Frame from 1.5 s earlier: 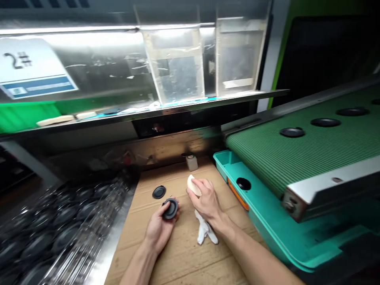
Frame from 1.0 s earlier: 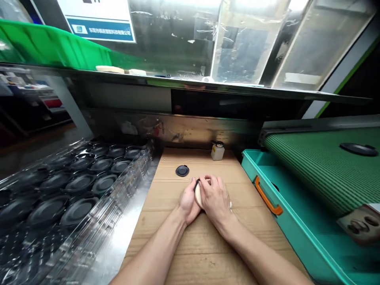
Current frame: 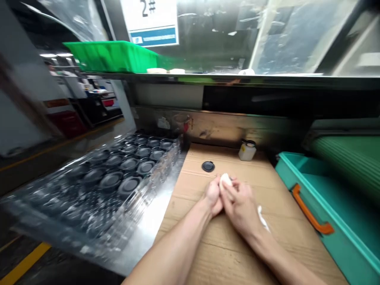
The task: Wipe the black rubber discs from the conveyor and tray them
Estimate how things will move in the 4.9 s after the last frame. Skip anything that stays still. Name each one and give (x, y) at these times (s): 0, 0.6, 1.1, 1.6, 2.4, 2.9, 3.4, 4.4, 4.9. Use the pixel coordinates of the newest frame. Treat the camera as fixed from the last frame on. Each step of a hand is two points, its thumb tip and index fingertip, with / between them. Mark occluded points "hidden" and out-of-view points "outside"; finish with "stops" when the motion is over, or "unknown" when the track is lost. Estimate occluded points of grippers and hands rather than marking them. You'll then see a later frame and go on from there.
black rubber disc: (224, 183) (228, 180) (227, 181) (234, 184) hidden hidden hidden hidden hidden
cream half-round sponge: (226, 184) (230, 183) (240, 188) (244, 194) hidden hidden hidden hidden hidden
left hand: (222, 173)/(235, 176) (224, 173)/(235, 175) (224, 173)/(234, 174) (230, 173)/(240, 177) unknown
right hand: (227, 189)/(224, 179) (231, 188)/(227, 180) (237, 194)/(236, 178) (243, 188)/(236, 186) unknown

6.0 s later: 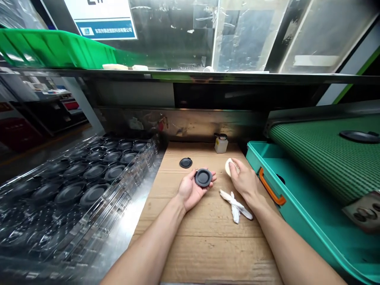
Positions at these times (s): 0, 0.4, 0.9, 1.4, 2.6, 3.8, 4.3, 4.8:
black rubber disc: (203, 178) (208, 179) (212, 179) (207, 171) (195, 188) (185, 159) (183, 159) (181, 160)
black rubber disc: (359, 137) (359, 137) (359, 137) (359, 137) (359, 137) (359, 137) (359, 137) (352, 118)
cream half-round sponge: (229, 167) (228, 171) (227, 171) (219, 170) (224, 172) (225, 171) (227, 168) (220, 168)
left hand: (198, 169)/(207, 169) (205, 171)/(211, 169) (222, 187)/(206, 158) (212, 174)/(205, 161) (202, 176)/(197, 179) (191, 163)/(187, 151) (305, 134)/(301, 121) (349, 128)/(356, 112)
right hand: (232, 165)/(232, 160) (229, 168)/(229, 165) (230, 168)/(229, 166) (223, 167)/(222, 160) (226, 169)/(226, 166) (227, 169)/(226, 167) (229, 168)/(228, 169) unknown

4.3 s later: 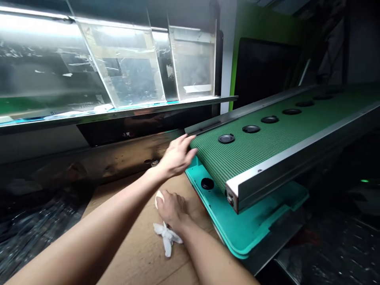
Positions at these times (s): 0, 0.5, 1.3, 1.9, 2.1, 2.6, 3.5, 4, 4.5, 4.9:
black rubber disc: (226, 139) (214, 133) (132, 225) (123, 232) (131, 227) (129, 226) (126, 227) (130, 226) (129, 221) (123, 228)
cream half-round sponge: (159, 199) (150, 203) (133, 210) (127, 225) (135, 209) (132, 218) (129, 222) (145, 202) (157, 198) (159, 199)
left hand: (193, 152)/(192, 140) (214, 140)/(215, 128) (122, 216)/(135, 209) (120, 217)/(134, 212) (121, 218)/(134, 213) (123, 216)/(134, 211) (123, 217)/(133, 211) (121, 217)/(133, 213) (116, 220)/(128, 208) (118, 220)/(131, 217)

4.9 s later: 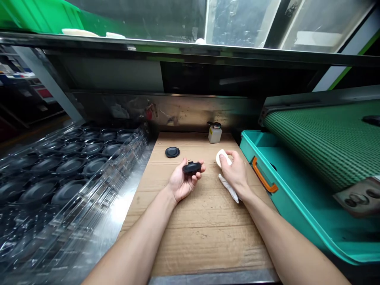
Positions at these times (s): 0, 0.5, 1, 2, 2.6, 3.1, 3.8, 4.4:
black rubber disc: (192, 168) (197, 169) (193, 169) (196, 168) (199, 171) (195, 166) (202, 170) (202, 169)
cream half-round sponge: (222, 158) (204, 167) (195, 168) (205, 172) (207, 180) (220, 160) (220, 164) (220, 164)
left hand: (188, 160)/(202, 162) (193, 158)/(204, 156) (192, 159)/(203, 157) (193, 160)/(202, 158) (197, 161)/(206, 162) (188, 160)/(198, 157) (216, 177)/(204, 154) (215, 177)/(202, 154)
right hand: (223, 155)/(225, 154) (206, 164)/(205, 156) (200, 165)/(203, 155) (205, 169)/(201, 167) (208, 172)/(202, 173) (222, 155)/(220, 154) (222, 161)/(220, 159) (221, 161)/(221, 159)

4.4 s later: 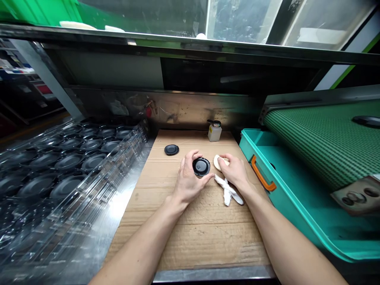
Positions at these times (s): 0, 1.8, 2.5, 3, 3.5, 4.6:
black rubber disc: (201, 166) hidden hidden (164, 192) stops
black rubber disc: (367, 121) outside (198, 160) (193, 164) (197, 164) (191, 166)
cream half-round sponge: (219, 162) hidden (198, 166) (198, 155) (204, 152) (222, 163)
white cloth rag: (228, 191) (228, 191) (228, 191) (228, 191) (228, 191) (221, 180)
left hand: (214, 175)/(201, 151) (358, 114)/(346, 99) (192, 152)/(205, 152) (190, 155)/(203, 154) (191, 156)/(202, 156) (186, 158)/(195, 158)
right hand: (221, 159)/(220, 157) (224, 159)/(224, 159) (202, 163)/(200, 154) (200, 159)/(204, 149) (203, 159)/(206, 150) (220, 177)/(216, 173)

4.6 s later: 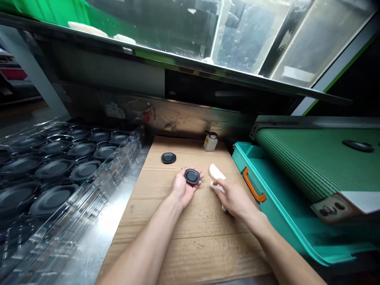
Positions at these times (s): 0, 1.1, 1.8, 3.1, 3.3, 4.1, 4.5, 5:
white cloth rag: (218, 190) (203, 145) (191, 180) (196, 177) (200, 175) (213, 168) (218, 168) (202, 177)
left hand: (185, 167)/(193, 167) (184, 168)/(192, 167) (189, 170)/(194, 170) (192, 170)/(198, 169) (192, 169)/(198, 169) (186, 169)/(197, 168) (185, 169)/(197, 168) (195, 170)/(199, 171)
right hand: (219, 187)/(214, 183) (205, 144)/(203, 144) (192, 176)/(191, 179) (194, 173)/(194, 177) (195, 171)/(193, 174) (216, 160)/(212, 160) (220, 159)/(217, 160) (200, 177)/(198, 179)

